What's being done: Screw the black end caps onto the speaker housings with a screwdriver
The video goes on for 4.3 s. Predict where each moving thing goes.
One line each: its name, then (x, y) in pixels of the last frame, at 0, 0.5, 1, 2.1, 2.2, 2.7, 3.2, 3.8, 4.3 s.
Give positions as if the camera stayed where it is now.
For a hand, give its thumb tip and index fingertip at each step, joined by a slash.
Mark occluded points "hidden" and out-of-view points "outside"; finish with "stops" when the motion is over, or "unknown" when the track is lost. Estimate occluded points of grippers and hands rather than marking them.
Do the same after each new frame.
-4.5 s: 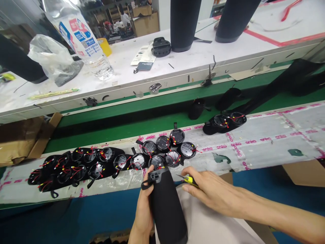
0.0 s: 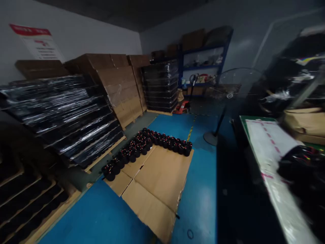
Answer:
black speaker housing: hidden hidden (141, 168) (135, 165) (135, 164) (135, 168) (132, 166) (130, 164) (128, 162)
black speaker housing: hidden hidden (167, 163) (144, 158) (144, 158) (146, 160) (146, 157) (139, 164) (133, 165)

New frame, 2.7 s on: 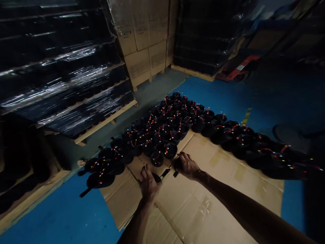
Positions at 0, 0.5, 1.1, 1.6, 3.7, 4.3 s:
black speaker housing: (154, 180) (145, 172) (142, 166) (137, 159) hidden hidden
black speaker housing: (179, 165) (178, 156) (165, 176) (148, 173) hidden hidden
left hand: (156, 180)/(148, 165) (147, 176)/(145, 165) (144, 171)/(142, 160) (143, 162)/(138, 153) unknown
right hand: (178, 166)/(177, 155) (178, 156)/(180, 147) (166, 180)/(164, 169) (147, 181)/(143, 167) unknown

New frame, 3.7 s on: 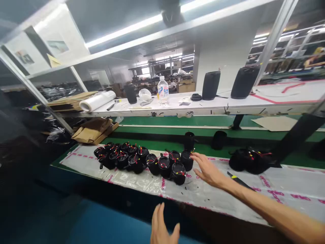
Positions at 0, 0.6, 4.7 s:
left hand: (174, 214)/(165, 194) (184, 175)/(173, 165) unknown
right hand: (195, 170)/(187, 159) (186, 160)/(181, 156) unknown

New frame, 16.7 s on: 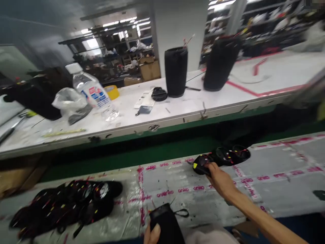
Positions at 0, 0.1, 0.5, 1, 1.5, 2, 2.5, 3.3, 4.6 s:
yellow and black hand tool: (202, 169) (204, 169) (198, 194) (189, 213) (187, 215) stops
black speaker housing: hidden (172, 235) outside (173, 235) (174, 222) stops
right hand: (208, 174)/(203, 167) (206, 174)/(205, 167) (200, 200)/(192, 194) (193, 217)/(186, 210) (190, 217)/(188, 215) (190, 218)/(188, 216) (194, 221)/(191, 217) (192, 221)/(188, 217) (182, 219)/(186, 216)

